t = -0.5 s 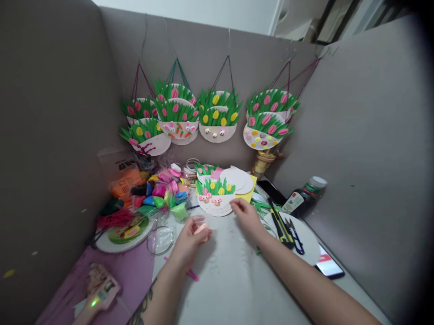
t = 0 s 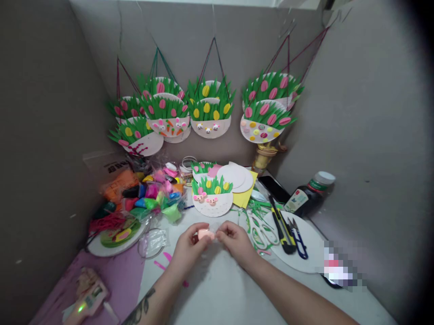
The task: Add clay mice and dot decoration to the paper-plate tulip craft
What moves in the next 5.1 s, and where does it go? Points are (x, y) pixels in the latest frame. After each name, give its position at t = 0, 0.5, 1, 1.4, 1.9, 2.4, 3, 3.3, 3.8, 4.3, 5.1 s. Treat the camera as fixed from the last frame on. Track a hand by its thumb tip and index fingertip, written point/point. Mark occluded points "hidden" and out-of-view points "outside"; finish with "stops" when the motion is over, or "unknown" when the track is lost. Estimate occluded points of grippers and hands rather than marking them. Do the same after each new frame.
peach clay in a small clear bag: (205, 235) (208, 231) (210, 229) (217, 227) (216, 225) (216, 230) (213, 230) (214, 230) (211, 230) hidden hidden
left hand: (212, 235)/(210, 226) (211, 232)/(211, 225) (205, 230)/(206, 223) (220, 243)/(219, 246) (214, 239)/(215, 240) (216, 235)/(216, 238) (215, 239)/(216, 243) (216, 243)/(218, 249) (217, 243)/(214, 251) (206, 233)/(204, 243) (205, 235)/(209, 228)
right hand: (217, 232)/(221, 237) (222, 226)/(224, 233) (218, 232)/(223, 239) (222, 243)/(222, 252) (218, 243)/(217, 244) (219, 241)/(217, 242) (216, 246)/(216, 245) (220, 240)/(222, 249) (219, 246)/(217, 252) (204, 250)/(207, 243) (207, 240)/(207, 239)

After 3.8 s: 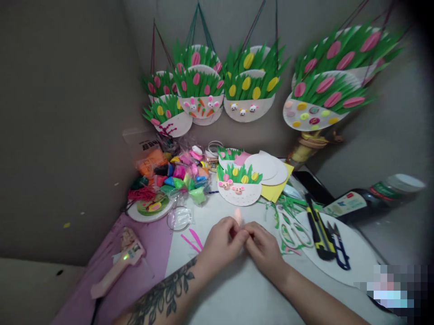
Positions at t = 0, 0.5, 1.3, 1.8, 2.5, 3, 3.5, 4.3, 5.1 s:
peach clay in a small clear bag: (238, 217) hidden hidden (219, 207) (217, 211) (222, 254) (226, 237) (230, 220) (235, 231)
pink plastic clay tool: (197, 239) (197, 239) (197, 239) (197, 239) (197, 239) (197, 239) (198, 239) (203, 208) (203, 208)
left hand: (244, 230)/(240, 237) (234, 219)/(231, 228) (233, 221)/(236, 214) (260, 283)/(264, 271) (221, 212)/(201, 200) (237, 255)/(242, 240) unknown
right hand: (245, 233)/(242, 238) (229, 233)/(232, 228) (236, 226)/(234, 224) (221, 226)/(218, 212) (218, 210)/(221, 211) (262, 203)/(229, 201) (209, 239)/(204, 240) (239, 213)/(241, 220) (241, 230)/(245, 236)

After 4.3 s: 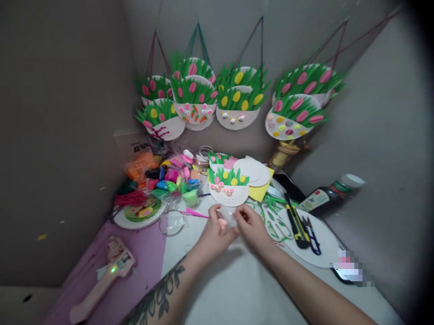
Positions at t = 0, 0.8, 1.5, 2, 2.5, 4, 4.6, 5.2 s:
peach clay in a small clear bag: (225, 220) (231, 231) (231, 218) (236, 227) (235, 224) (239, 219) (237, 219) (236, 223)
left hand: (236, 225)/(223, 209) (237, 240)/(237, 215) (234, 227)/(231, 239) (241, 239)/(236, 213) (236, 227)/(237, 220) (233, 223)/(234, 225) (237, 223)/(234, 219) (234, 224)/(234, 225)
right hand: (234, 213)/(235, 220) (236, 230)/(240, 235) (240, 229)/(241, 236) (245, 223)/(249, 231) (247, 222)/(247, 228) (244, 225)/(239, 216) (244, 221)/(243, 218) (240, 226)/(234, 224)

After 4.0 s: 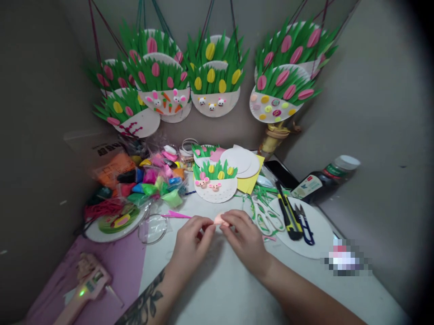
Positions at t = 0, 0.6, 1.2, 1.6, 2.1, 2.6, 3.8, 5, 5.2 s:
left hand: (213, 227)/(215, 228) (216, 227)/(215, 221) (214, 227)/(215, 228) (218, 229)/(203, 205) (215, 222)/(218, 227) (215, 221)/(215, 214) (213, 220)/(215, 217) (215, 227)/(214, 217) (212, 223)/(210, 212)
right hand: (226, 227)/(220, 218) (225, 223)/(225, 219) (221, 229)/(214, 227) (223, 223)/(223, 216) (229, 223)/(228, 212) (227, 220)/(231, 213) (227, 217)/(233, 227) (227, 228)/(227, 232) (230, 222)/(232, 225)

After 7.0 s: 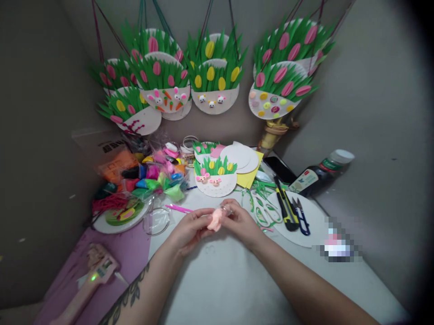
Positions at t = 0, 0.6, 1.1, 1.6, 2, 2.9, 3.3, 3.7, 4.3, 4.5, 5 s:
peach clay in a small clear bag: (216, 219) (218, 215) (217, 213) (217, 210) (217, 212) (216, 211) (216, 210) (216, 210) (214, 211) (212, 218) (216, 218)
left hand: (215, 216)/(217, 212) (215, 216)/(215, 213) (215, 214)/(211, 217) (216, 215)/(210, 218) (215, 215)/(208, 217) (214, 214)/(208, 218) (214, 215)/(210, 206) (213, 214)/(213, 207) (215, 217)/(212, 206) (219, 221)/(220, 211) (221, 226)/(224, 210)
right hand: (218, 220)/(222, 219) (223, 214)/(223, 215) (214, 227)/(217, 211) (217, 214)/(220, 212) (218, 225)/(218, 218) (215, 222)/(216, 215) (224, 216)/(224, 217) (222, 216)/(221, 215) (220, 214)/(215, 211) (224, 217)/(219, 218) (222, 215)/(220, 215)

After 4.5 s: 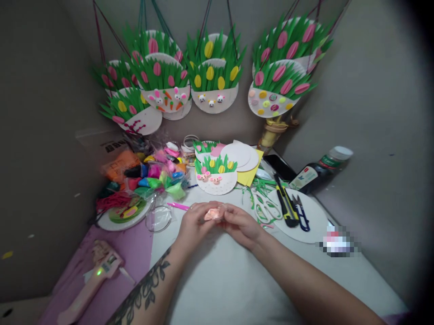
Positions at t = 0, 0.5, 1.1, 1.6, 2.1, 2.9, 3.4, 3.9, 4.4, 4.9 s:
left hand: (219, 218)/(220, 208) (221, 222)/(224, 207) (211, 214)/(211, 216) (219, 219)/(221, 208) (216, 218)/(222, 209) (212, 208)/(211, 205) (214, 210)/(214, 208) (214, 211)/(213, 205) (216, 213)/(213, 207) (219, 215)/(214, 208)

